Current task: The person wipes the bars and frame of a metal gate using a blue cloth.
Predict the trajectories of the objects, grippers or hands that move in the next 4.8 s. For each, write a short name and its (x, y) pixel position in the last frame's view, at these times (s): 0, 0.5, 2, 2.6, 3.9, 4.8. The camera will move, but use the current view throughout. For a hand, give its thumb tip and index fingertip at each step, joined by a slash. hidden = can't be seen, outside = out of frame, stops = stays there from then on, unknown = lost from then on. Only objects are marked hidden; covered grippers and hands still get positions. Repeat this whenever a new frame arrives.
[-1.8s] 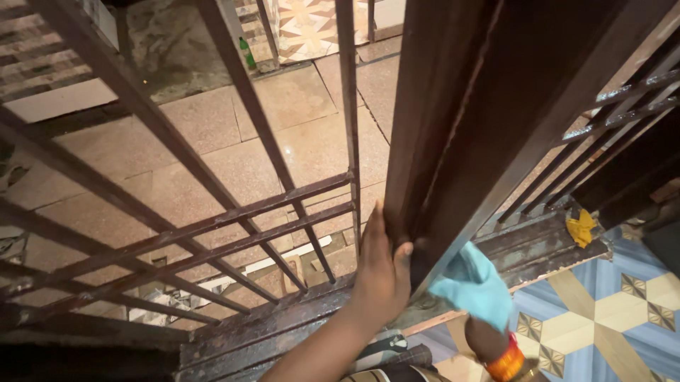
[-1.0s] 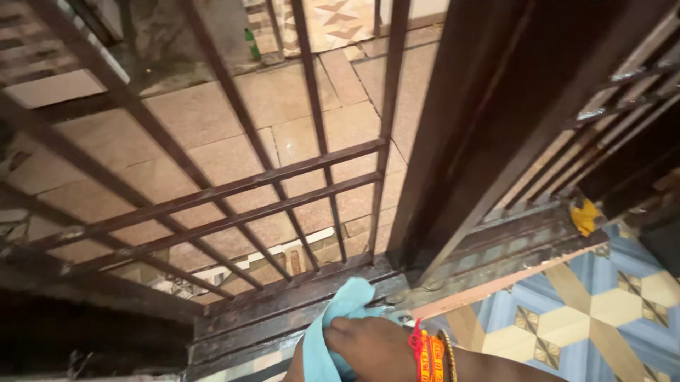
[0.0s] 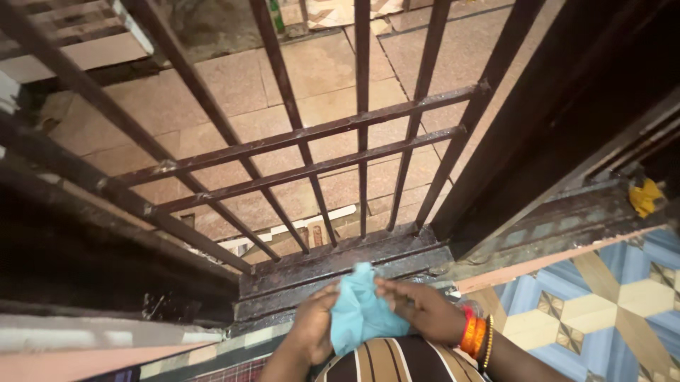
blue cloth: (361, 312) (284, 318) (385, 260) (345, 283) (375, 280) (370, 269)
left hand: (336, 294)/(348, 284) (289, 321)/(286, 309) (383, 267)/(397, 242) (351, 282)/(361, 261) (385, 273)/(385, 252) (377, 274)/(379, 251)
right hand: (393, 308)/(376, 283) (378, 312)/(381, 305) (392, 269)/(419, 230) (389, 253)/(414, 216) (388, 249)/(403, 220) (394, 247)/(409, 218)

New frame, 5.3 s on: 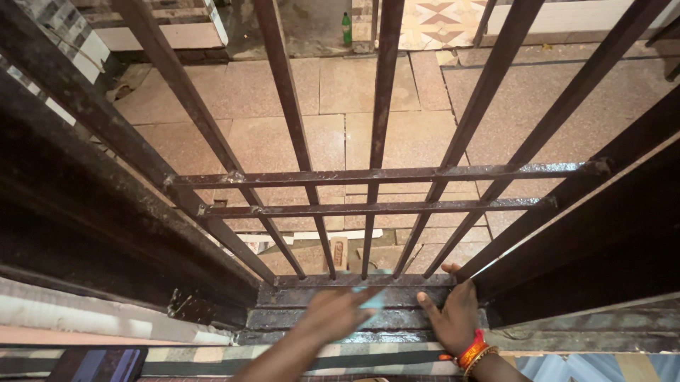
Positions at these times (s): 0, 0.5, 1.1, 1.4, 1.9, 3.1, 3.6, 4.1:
blue cloth: (367, 300) (362, 301) (402, 307) (338, 305) (405, 309) (343, 305) (399, 307) (375, 307)
left hand: (375, 314)/(377, 289) (369, 314)/(366, 288) (415, 311)/(421, 288) (353, 312)/(352, 288) (420, 313)/(425, 289) (356, 312)/(362, 284) (409, 314)/(418, 291) (385, 314)/(393, 289)

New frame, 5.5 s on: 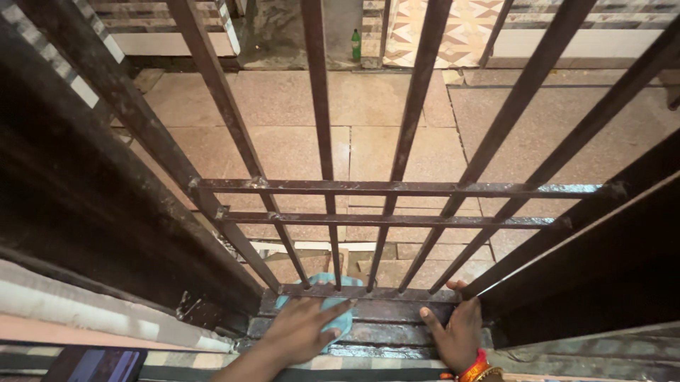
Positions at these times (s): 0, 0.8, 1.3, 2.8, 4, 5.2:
blue cloth: (327, 305) (330, 306) (397, 319) (355, 312) (395, 320) (331, 317)
left hand: (341, 332)/(355, 295) (360, 326)/(345, 313) (423, 330)/(409, 301) (377, 333)/(359, 322) (409, 330)/(394, 315) (352, 327)/(333, 318)

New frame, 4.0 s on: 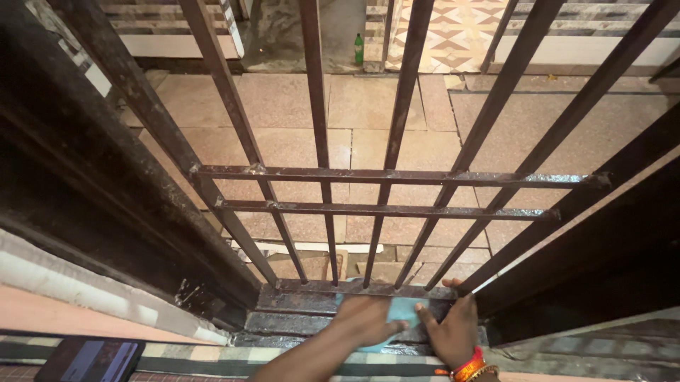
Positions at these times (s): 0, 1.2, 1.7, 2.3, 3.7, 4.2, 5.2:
blue cloth: (393, 316) (329, 312) (403, 316) (360, 310) (324, 314) (390, 313) (356, 307)
left hand: (406, 326)/(392, 311) (350, 323)/(331, 314) (416, 328)/(406, 298) (379, 326)/(360, 318) (344, 323)/(321, 316) (398, 328)/(398, 294) (368, 318)/(373, 294)

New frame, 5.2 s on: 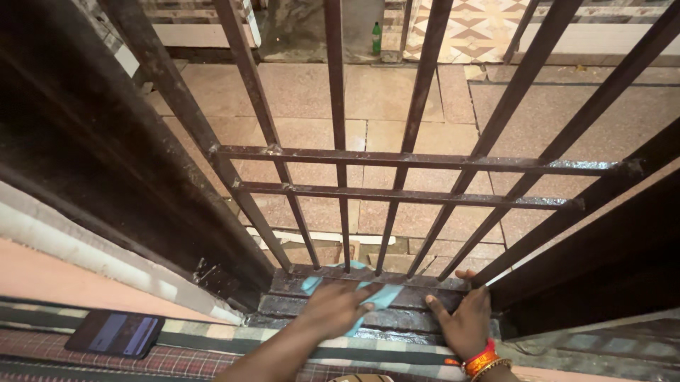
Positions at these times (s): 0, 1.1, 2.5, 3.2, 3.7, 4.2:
blue cloth: (363, 294) (430, 193) (370, 242) (362, 307) (368, 272) (401, 227)
left hand: (375, 305)/(381, 282) (448, 181)/(444, 165) (391, 246)/(386, 214) (345, 278)/(339, 269) (334, 270)/(352, 257) (415, 253)/(400, 208)

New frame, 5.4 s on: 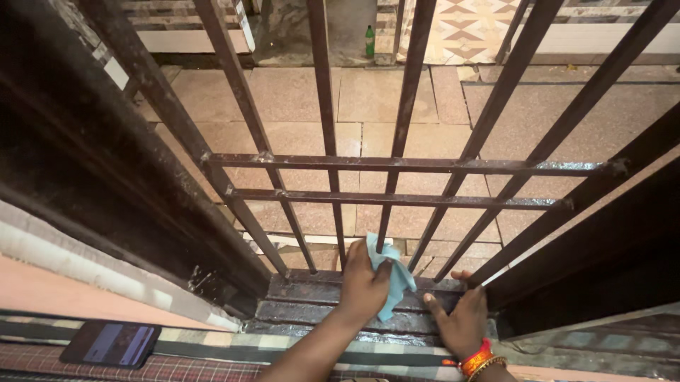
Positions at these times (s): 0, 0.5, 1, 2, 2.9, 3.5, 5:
blue cloth: (391, 273) (399, 242) (398, 223) (394, 267) (389, 240) (387, 249) (388, 222)
left hand: (390, 256)/(386, 241) (393, 252)/(387, 225) (405, 228)/(402, 217) (399, 245)/(398, 251) (405, 225)/(401, 231) (402, 235)/(400, 240) (391, 244)/(401, 228)

